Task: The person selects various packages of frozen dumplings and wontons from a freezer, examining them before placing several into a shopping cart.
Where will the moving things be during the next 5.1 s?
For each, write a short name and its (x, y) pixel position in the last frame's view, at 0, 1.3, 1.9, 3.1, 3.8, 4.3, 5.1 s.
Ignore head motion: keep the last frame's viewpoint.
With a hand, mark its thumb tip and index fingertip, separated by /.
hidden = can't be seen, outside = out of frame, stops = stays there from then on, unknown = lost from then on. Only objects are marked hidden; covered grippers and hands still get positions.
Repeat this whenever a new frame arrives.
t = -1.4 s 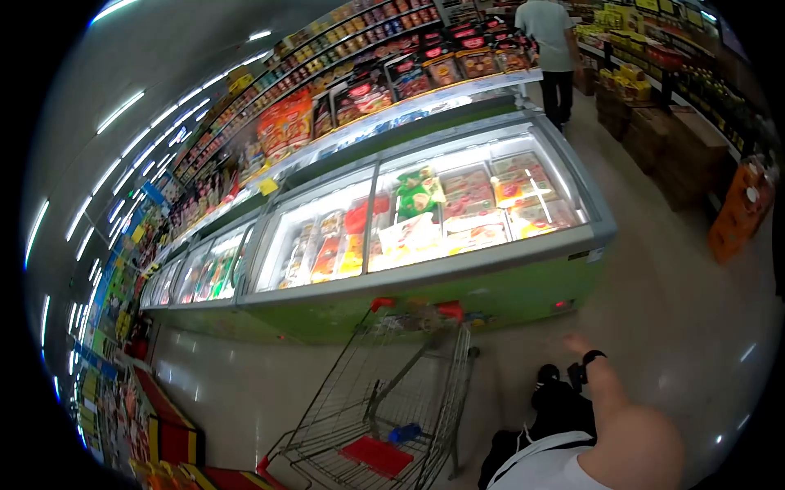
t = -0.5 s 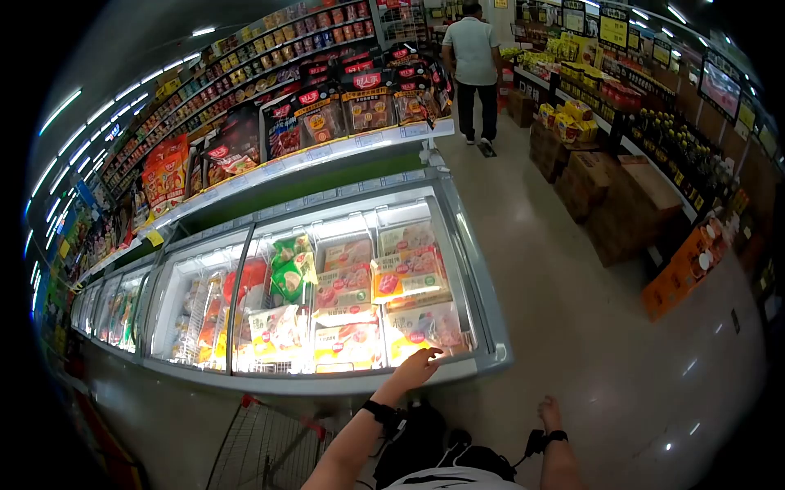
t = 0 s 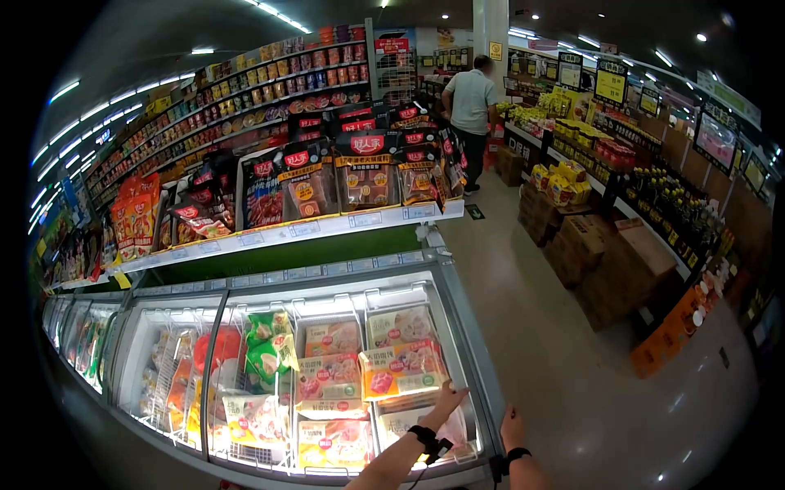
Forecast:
sliding glass freezer lid: (334, 377) (284, 375) (209, 375) (198, 384) stops
left hand: (468, 386)/(453, 377) (401, 396)/(402, 401) (274, 406)/(264, 402) (235, 403)/(226, 398) (342, 426)/(328, 414) (404, 437)/(399, 433) (378, 432)/(386, 441)
right hand: (510, 403)/(507, 411) (512, 405)/(508, 419) (513, 405)/(511, 414) (517, 407)/(521, 407) (454, 398)/(453, 387) (446, 425)/(459, 421) (426, 423)/(449, 417)

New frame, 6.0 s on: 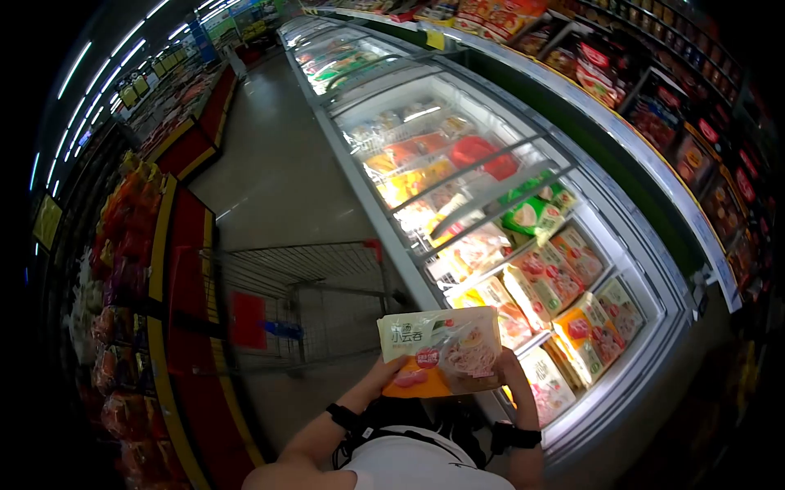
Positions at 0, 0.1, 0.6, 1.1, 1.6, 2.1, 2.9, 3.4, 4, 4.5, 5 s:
cream and orange mini wonton bag: (440, 352) (416, 334) (324, 304) (366, 320) (367, 327) stops
orange pork wonton package: (590, 337) (590, 337) (590, 337) (590, 337) (590, 337) (590, 337) (588, 338) (541, 346) (369, 313) (300, 324) (347, 304)
left hand: (404, 354)/(408, 347) (382, 339)/(385, 333) (317, 309)/(330, 309) (374, 327)/(382, 330) (385, 275)/(389, 276) (548, 320)/(548, 322) (572, 318)/(558, 314) (510, 323)/(504, 322) (331, 322)/(341, 318) (295, 318)/(307, 315) (348, 308)/(355, 309)
right hand: (501, 350)/(498, 346) (501, 338)/(497, 335) (502, 338)/(499, 337) (515, 389)/(513, 389) (526, 387)/(526, 389) (583, 380)/(584, 384) (585, 368)/(590, 373) (549, 377)/(554, 371) (415, 317)/(415, 305) (417, 306)/(415, 303) (525, 367)/(524, 365)

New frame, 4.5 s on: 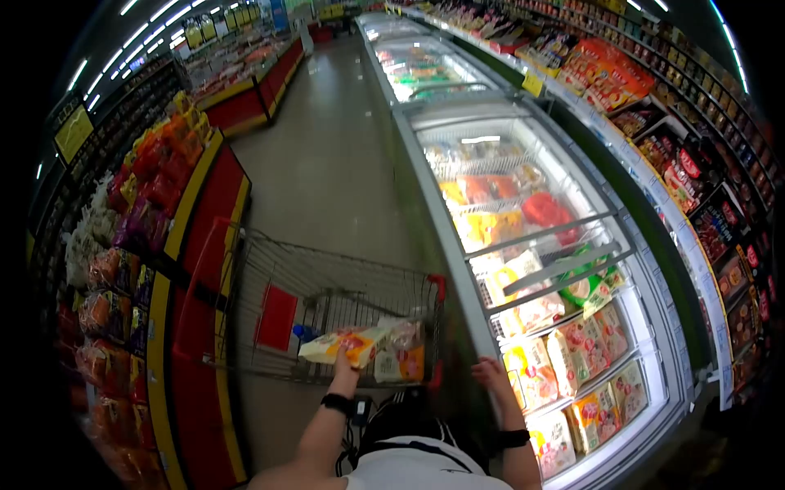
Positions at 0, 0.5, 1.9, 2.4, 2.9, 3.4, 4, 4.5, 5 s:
orange pork wonton package: (346, 345) (393, 331) (393, 335) (393, 335) (393, 335) (393, 335) (393, 335) (393, 335) hidden
cream and orange mini wonton bag: (553, 443) (553, 443) (542, 449) (540, 449) (549, 443) (531, 389) (391, 350) (383, 336) (402, 330)
left hand: (344, 339)/(354, 337) (394, 336)/(398, 338) (555, 429)/(545, 422) (546, 441)/(538, 417) (570, 433)/(568, 421) (525, 367)/(528, 372) (353, 329)/(364, 341) (357, 339)/(372, 345) (400, 347)/(391, 345)
right hand: (487, 362)/(482, 357) (558, 430)/(555, 428) (555, 464)/(557, 470) (554, 458)/(558, 470) (566, 451)/(562, 451) (572, 397)/(565, 390) (429, 339)/(428, 344) (481, 359)/(475, 359) (561, 409)/(556, 405)

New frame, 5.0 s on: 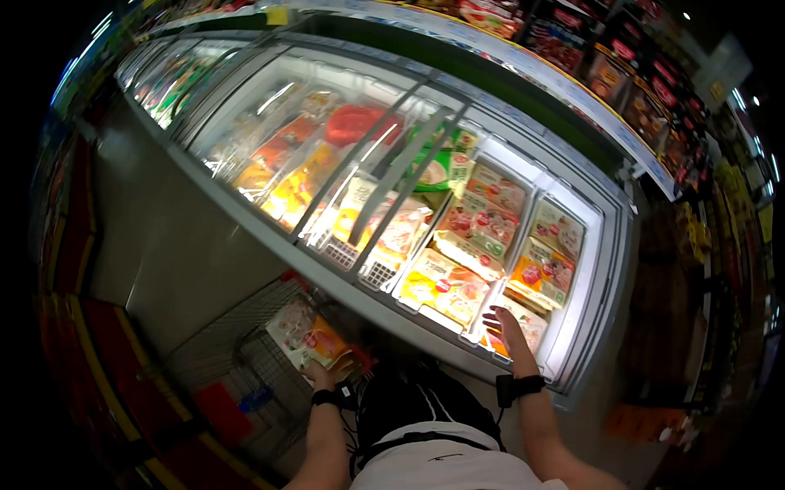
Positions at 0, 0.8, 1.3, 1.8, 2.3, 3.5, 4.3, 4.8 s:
orange pork wonton package: (542, 272) (541, 272) (541, 272) (549, 280) (470, 299) (282, 360) (303, 332) (300, 331)
left hand: (316, 355)/(309, 357) (512, 287)/(509, 291) (512, 284)/(510, 287) (528, 279)/(520, 279) (437, 309)/(437, 306) (263, 381)/(280, 371) (311, 358)/(306, 362) (432, 285)/(427, 275)
right hand: (499, 308)/(491, 306) (552, 287)/(543, 289) (557, 285)/(548, 284) (565, 298)/(559, 290) (548, 285)/(527, 279) (315, 341)/(318, 329) (497, 306)/(491, 303) (514, 307)/(509, 310)

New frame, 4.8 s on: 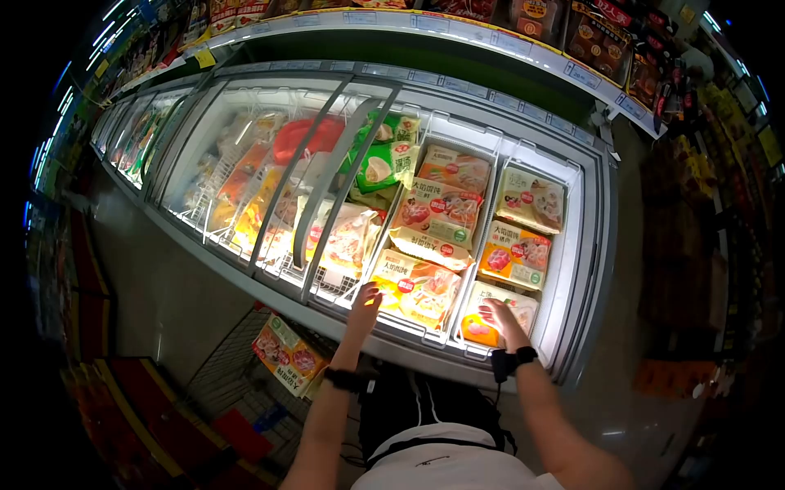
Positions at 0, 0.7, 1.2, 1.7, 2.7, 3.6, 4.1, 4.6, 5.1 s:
peach and orange wonton bag: (415, 289) (413, 291) (417, 282) (286, 378) (282, 390) (291, 401) stops
left hand: (377, 293)/(373, 283) (392, 271)/(369, 271) (372, 283)/(358, 281) (260, 395)/(273, 390) (270, 402)/(282, 396) (316, 312)/(313, 300) (349, 242)/(359, 256) (350, 259)/(355, 265) (357, 263)/(365, 270)
right hand: (486, 297)/(481, 299) (432, 292)/(449, 287) (451, 275)/(465, 258) (262, 366)/(269, 342) (311, 361)/(313, 357) (452, 268)/(460, 262) (447, 255)/(452, 248) (363, 262)/(366, 255) (359, 256)/(362, 254)

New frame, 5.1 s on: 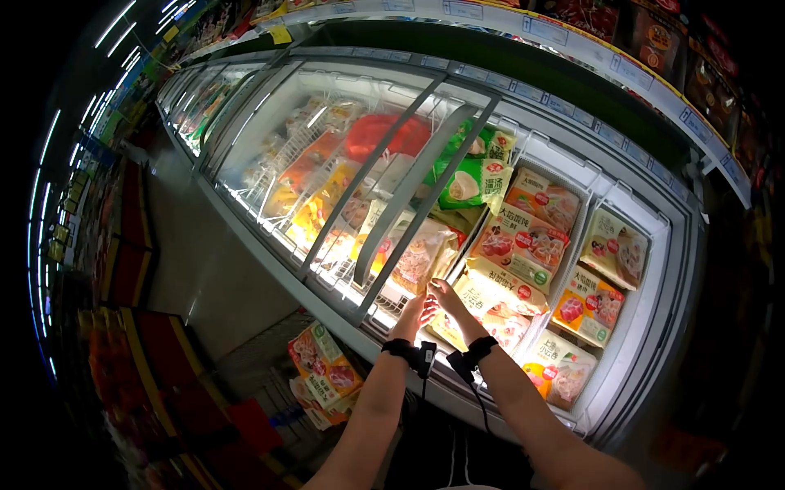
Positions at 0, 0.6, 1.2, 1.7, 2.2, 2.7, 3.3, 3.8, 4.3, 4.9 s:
cream and orange mini wonton bag: (410, 251) (433, 289) (393, 367) (298, 425) (287, 430) (314, 398) (311, 406) stops
cream and orange mini wonton bag: hidden hidden (390, 256) (390, 256) (390, 256) (390, 256) (390, 256) (398, 256) (398, 256) (405, 267)
left hand: (423, 288)/(431, 296) (455, 345)/(456, 353) (317, 383)/(332, 371) (268, 445)/(281, 436) (273, 444)/(282, 439) (302, 413)/(323, 412) (283, 390)/(284, 387) (370, 342)/(378, 337) (358, 367)/(363, 364) (354, 374)/(361, 370)
right hand: (427, 281)/(431, 277) (454, 292)/(449, 286) (423, 386)/(418, 375) (280, 420)/(287, 412) (294, 416)/(292, 402) (327, 379)/(328, 371) (445, 340)/(445, 333) (442, 259)/(453, 247) (428, 254)/(445, 246) (434, 255)/(450, 253)

